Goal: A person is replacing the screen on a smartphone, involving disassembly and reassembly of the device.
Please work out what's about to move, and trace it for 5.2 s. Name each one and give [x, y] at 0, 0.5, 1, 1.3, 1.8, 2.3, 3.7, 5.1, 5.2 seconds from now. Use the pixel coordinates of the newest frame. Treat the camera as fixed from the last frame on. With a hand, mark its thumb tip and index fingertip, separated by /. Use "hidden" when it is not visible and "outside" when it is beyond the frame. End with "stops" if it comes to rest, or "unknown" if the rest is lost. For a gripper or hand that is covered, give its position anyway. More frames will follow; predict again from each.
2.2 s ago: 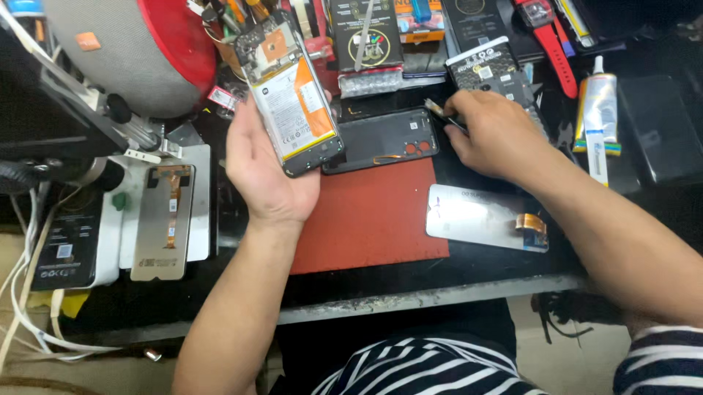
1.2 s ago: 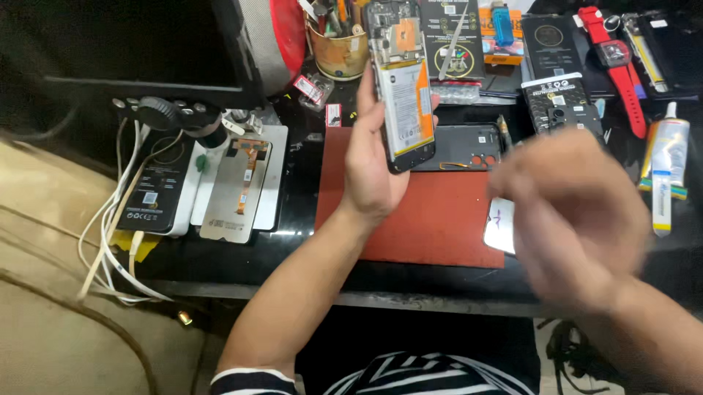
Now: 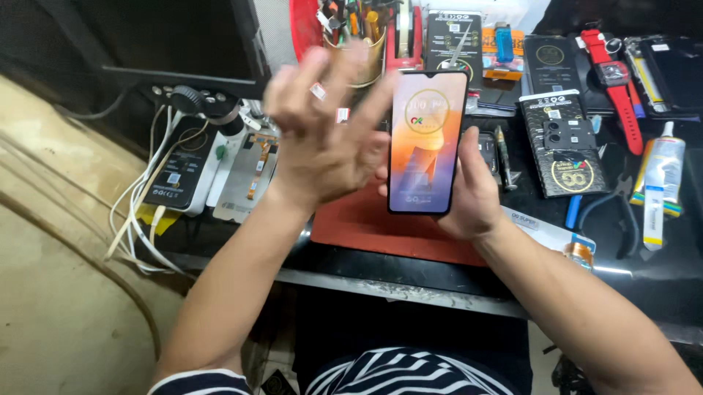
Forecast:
opened smartphone: [426, 143] [373, 152] [332, 187] [358, 176] [392, 148] [375, 160] [400, 179] [431, 162] [430, 160]
silver-backed phone screen panel: [549, 239] [549, 239] [549, 239] [549, 239] [549, 239] [549, 239] [567, 219] [589, 213] [589, 213]
left hand: [385, 138]/[397, 74] [292, 312]/[288, 309] [264, 315]/[252, 292] [340, 259]/[326, 220] [390, 183]/[350, 129] [400, 196]/[338, 133] [409, 197]/[354, 136] [450, 193]/[413, 130] [453, 198]/[403, 132]
right hand: [474, 132]/[399, 124] [405, 141]/[350, 148] [366, 179]/[311, 181] [393, 165]/[338, 171] [433, 138]/[364, 144] [417, 153]/[348, 150] [569, 254]/[568, 201] [465, 173]/[454, 170] [458, 171]/[450, 169]

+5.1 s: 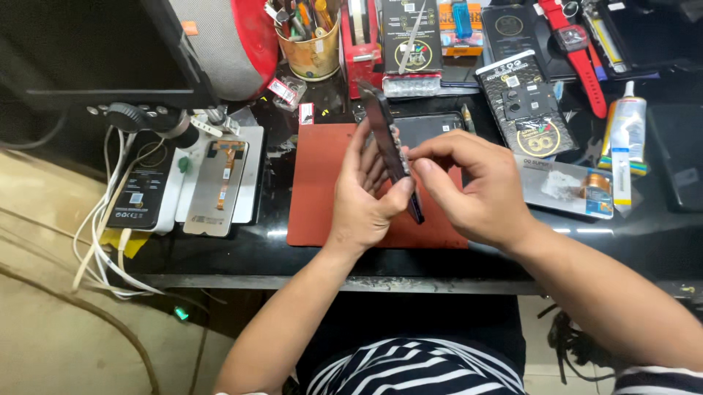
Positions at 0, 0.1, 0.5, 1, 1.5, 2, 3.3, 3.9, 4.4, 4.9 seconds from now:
opened smartphone: [391, 151] [388, 150] [388, 147] [388, 149] [365, 155] [346, 146] [326, 203] [404, 208] stops
black phone back cover: [426, 127] [426, 127] [426, 127] [426, 127] [426, 127] [426, 127] [426, 127] [426, 127] [417, 137] [392, 147]
black printed packaging pouch: [524, 105] [524, 105] [524, 105] [524, 105] [524, 105] [515, 98] [392, 225] [407, 237] stops
black motherboard cover plate: [526, 100] [526, 100] [526, 100] [526, 100] [526, 100] [526, 100] [526, 100] [521, 154] [487, 118] [462, 116]
left hand: [412, 181]/[370, 120] [416, 186]/[361, 124] [419, 187]/[356, 123] [422, 190]/[356, 126] [372, 167]/[355, 131] [320, 155]/[337, 140] [309, 210]/[324, 189] [400, 249]/[398, 177] [378, 182]/[375, 162] [349, 173]/[338, 169]
right hand: [422, 161]/[411, 159] [414, 159]/[406, 158] [420, 156]/[410, 157] [420, 155]/[415, 159] [504, 44]/[502, 44] [488, 119]/[545, 85] [411, 240]/[393, 191] [516, 180]/[519, 135] [481, 141]/[486, 99] [457, 140]/[461, 97]

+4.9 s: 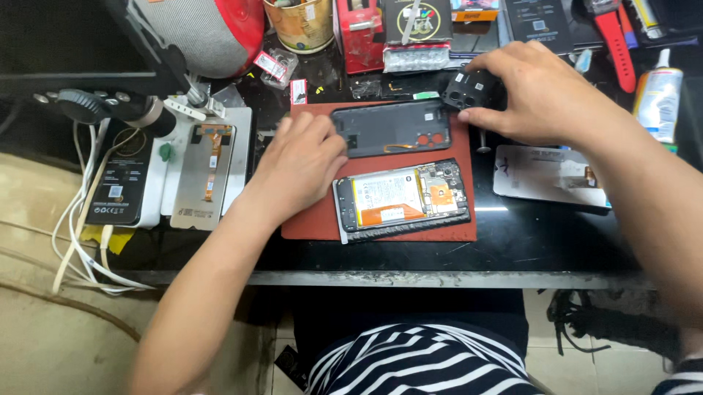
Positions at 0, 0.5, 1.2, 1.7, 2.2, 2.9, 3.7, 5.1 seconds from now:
black phone back cover: [391, 128] [372, 137] [363, 140] [369, 142] [386, 132] [395, 136] [387, 130] [387, 132]
black motherboard cover plate: [470, 91] [436, 115] [446, 100] stops
left hand: [345, 158]/[332, 153] [377, 243]/[358, 185] [320, 173]/[326, 163] [330, 174]/[327, 177] [383, 168]/[386, 154] [397, 168]/[393, 164] [405, 161]/[403, 161] [401, 166]/[398, 167]
right hand: [464, 119]/[470, 69] [427, 131]/[427, 102] [400, 158]/[403, 158] [406, 158]/[413, 163] [407, 163]/[414, 167] [438, 166]/[435, 158] [444, 182]/[429, 169] [432, 189]/[432, 176]

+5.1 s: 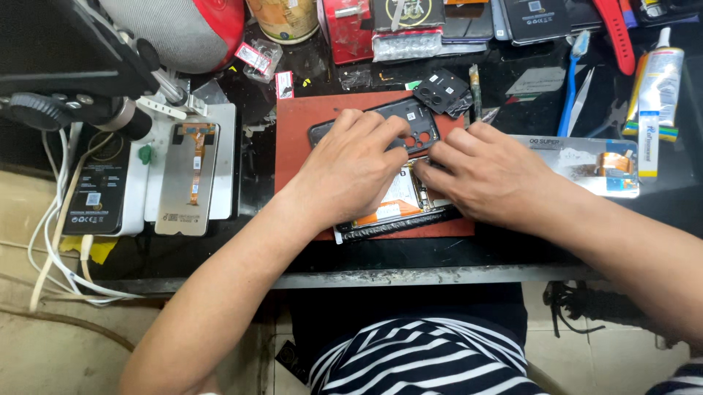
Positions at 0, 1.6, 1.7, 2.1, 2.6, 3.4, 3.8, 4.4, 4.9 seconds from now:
black motherboard cover plate: [444, 92] [463, 109] [474, 122] [496, 145] [510, 159] [509, 159] [458, 171] [430, 163] [430, 163]
right hand: [428, 184]/[428, 170] [459, 143]/[468, 72] [470, 152]/[480, 94] [492, 171]/[505, 138] [507, 178]/[524, 151] [500, 179]/[516, 149] [448, 187]/[465, 155] [415, 182]/[434, 161] [413, 188]/[434, 157]

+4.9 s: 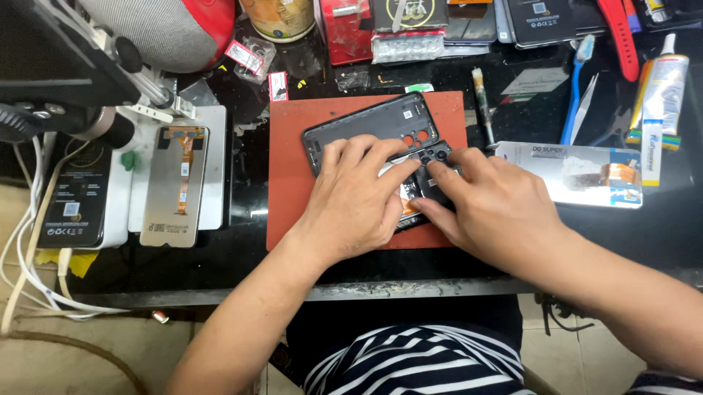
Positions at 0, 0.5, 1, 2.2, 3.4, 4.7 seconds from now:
opened smartphone: [402, 195] [410, 193] [412, 189] [415, 188] [417, 196] [418, 194]
left hand: [392, 193]/[415, 164] [396, 190]/[417, 162] [402, 189]/[416, 160] [402, 187]/[416, 153] [409, 199]/[430, 176] [415, 203]/[436, 178]
right hand: [415, 199]/[437, 167] [450, 160]/[442, 145] [448, 210]/[432, 150] [466, 171]/[449, 135] [476, 160]/[441, 144] [497, 186]/[477, 172]

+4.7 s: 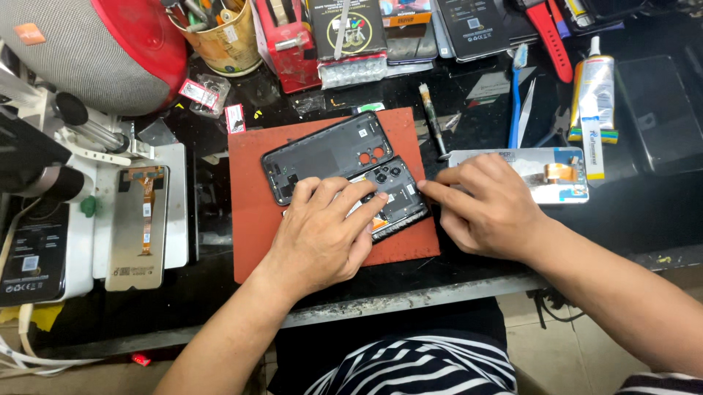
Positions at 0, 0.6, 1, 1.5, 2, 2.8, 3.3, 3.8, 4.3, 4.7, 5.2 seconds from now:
opened smartphone: [376, 211] [376, 208] [353, 213] [353, 213] [353, 213] [353, 213] [353, 213] [353, 213] [353, 213] [353, 213] [369, 209]
small screwdriver: [433, 121] [429, 112] [429, 87] [357, 158] [310, 163] [308, 148] [320, 147] [316, 150] [315, 155] [320, 150] [420, 148]
left hand: [367, 222]/[383, 196] [369, 229]/[382, 199] [217, 153]/[221, 119] [200, 147]/[203, 120] [203, 145]/[205, 119] [238, 149]/[247, 132] [271, 151]/[281, 142] [261, 150]/[271, 144] [267, 152]/[273, 141] [254, 149]/[261, 132] [355, 224]/[368, 201]
right hand: [443, 198]/[422, 187] [435, 134]/[434, 111] [445, 110]/[429, 85] [351, 165]/[347, 156] [308, 170]/[305, 164] [313, 146]/[305, 146] [326, 136]/[315, 140] [318, 155]/[308, 142] [317, 157]/[308, 145] [326, 148]/[317, 140] [429, 155]/[403, 151]

